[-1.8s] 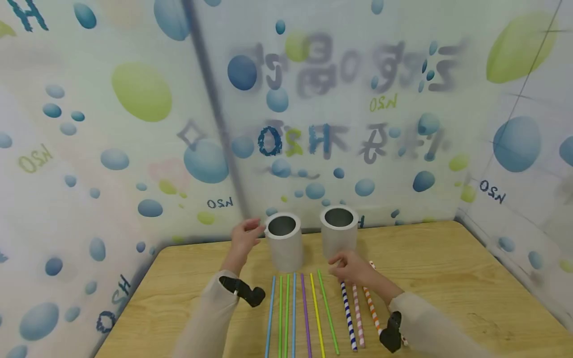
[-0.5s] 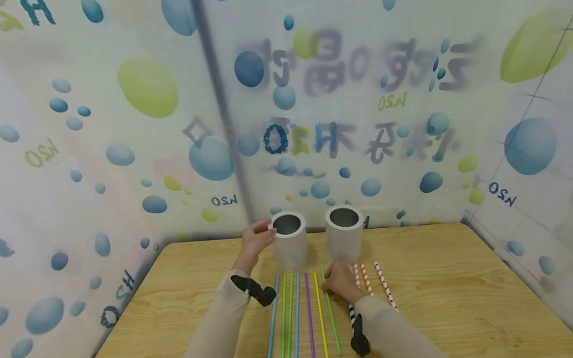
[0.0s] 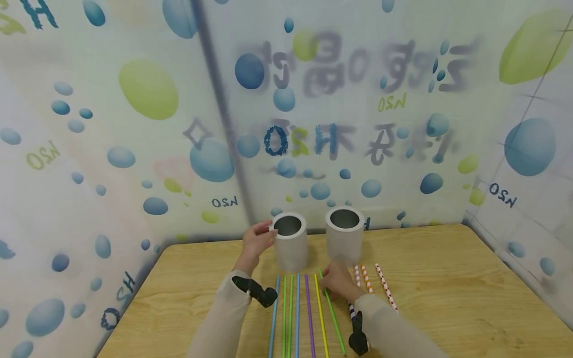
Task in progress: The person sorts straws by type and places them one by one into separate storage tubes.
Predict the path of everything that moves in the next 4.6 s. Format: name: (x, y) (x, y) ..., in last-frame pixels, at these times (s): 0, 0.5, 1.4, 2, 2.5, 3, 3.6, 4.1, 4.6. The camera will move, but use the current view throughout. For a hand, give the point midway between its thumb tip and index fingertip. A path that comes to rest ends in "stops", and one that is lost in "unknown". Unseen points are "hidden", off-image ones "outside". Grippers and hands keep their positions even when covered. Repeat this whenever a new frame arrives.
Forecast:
green plastic straw: (333, 313) (321, 271) (305, 197) (286, 201) (285, 215) (283, 220) (281, 220) (279, 215) (280, 214)
right hand: (318, 281) (307, 242) (295, 172) (278, 176) (275, 199) (276, 211) (278, 219) stops

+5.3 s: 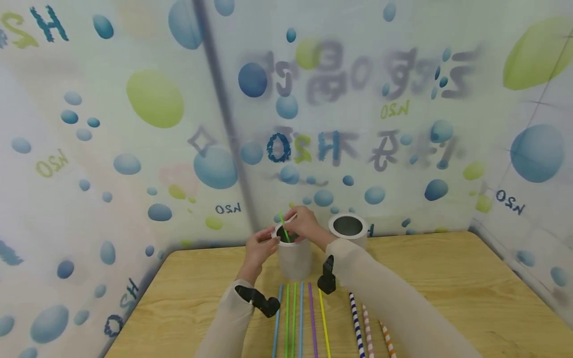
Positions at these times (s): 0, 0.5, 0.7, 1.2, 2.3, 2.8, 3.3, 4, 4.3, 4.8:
right hand: (280, 224) (291, 233) (297, 236) (305, 253) (313, 288) (312, 293) (312, 295) (314, 294) (314, 293) (316, 284)

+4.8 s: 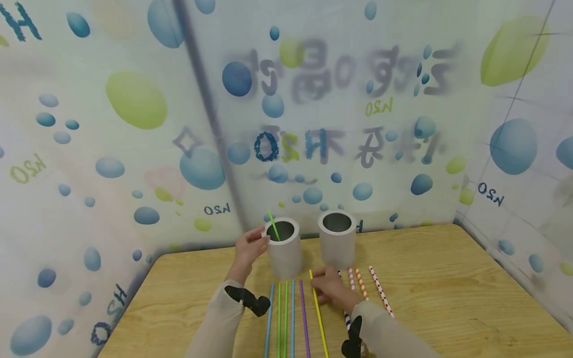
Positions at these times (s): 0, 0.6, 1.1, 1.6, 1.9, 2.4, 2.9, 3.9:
yellow plastic straw: (319, 315) (313, 286) (306, 251) (297, 218) (294, 202) (284, 201) (289, 214) (282, 222)
right hand: (307, 282) (301, 250) (294, 218) (290, 187) (289, 171) (279, 172) (282, 191) (274, 212)

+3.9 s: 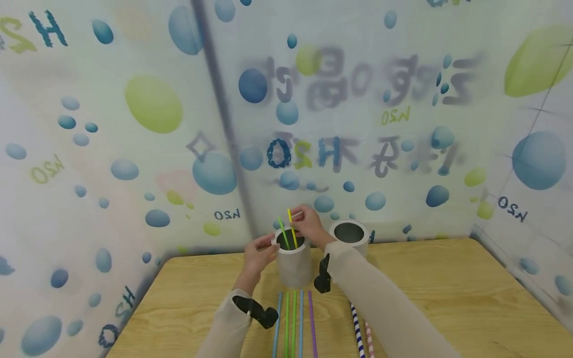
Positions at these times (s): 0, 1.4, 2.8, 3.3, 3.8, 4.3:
right hand: (285, 219) (280, 228) (294, 236) (301, 251) (307, 276) (308, 295)

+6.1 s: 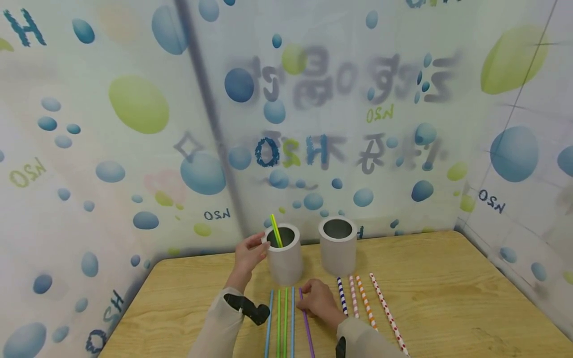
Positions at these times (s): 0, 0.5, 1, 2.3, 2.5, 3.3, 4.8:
purple plastic straw: (308, 328) (310, 329) (313, 328) (311, 303) (308, 288) (299, 234) (290, 220)
right hand: (295, 300) (297, 301) (297, 303) (298, 262) (297, 251) (290, 201) (282, 203)

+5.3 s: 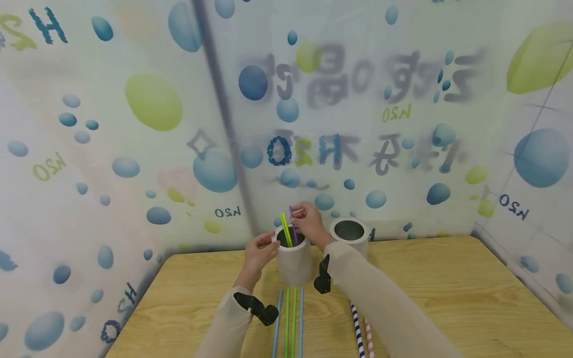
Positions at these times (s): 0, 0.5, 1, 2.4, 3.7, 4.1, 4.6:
right hand: (286, 215) (284, 220) (284, 221) (294, 241) (299, 291) (298, 295) (298, 297)

